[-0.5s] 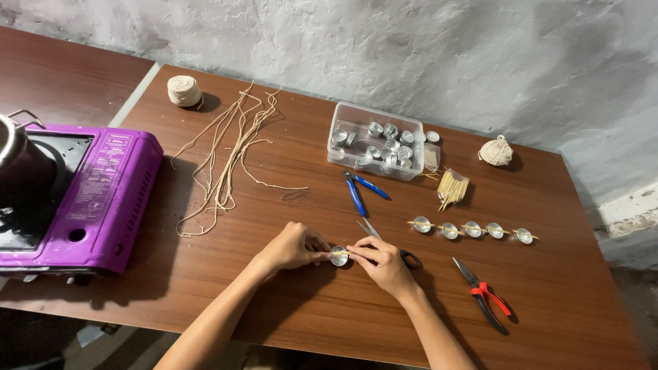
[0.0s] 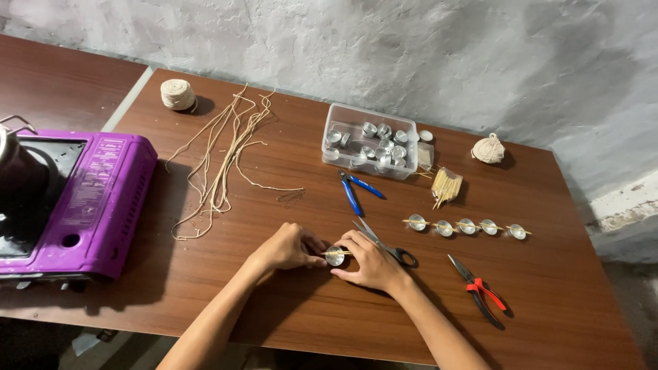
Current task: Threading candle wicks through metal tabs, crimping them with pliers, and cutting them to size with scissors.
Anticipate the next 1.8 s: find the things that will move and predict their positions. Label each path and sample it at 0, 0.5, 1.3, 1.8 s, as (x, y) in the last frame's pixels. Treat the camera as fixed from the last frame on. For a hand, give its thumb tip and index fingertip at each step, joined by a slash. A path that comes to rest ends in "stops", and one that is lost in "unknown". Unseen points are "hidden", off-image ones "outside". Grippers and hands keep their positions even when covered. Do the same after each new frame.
metal tealight cup with wick and wooden stick: (335, 256) (362, 255) (525, 251) (530, 250)
left hand: (322, 265)/(323, 250) (329, 264)/(324, 250) (334, 245)/(328, 250) (335, 243)/(329, 248)
right hand: (334, 272)/(336, 248) (360, 268)/(363, 247) (523, 262)/(526, 249) (527, 261)/(528, 246)

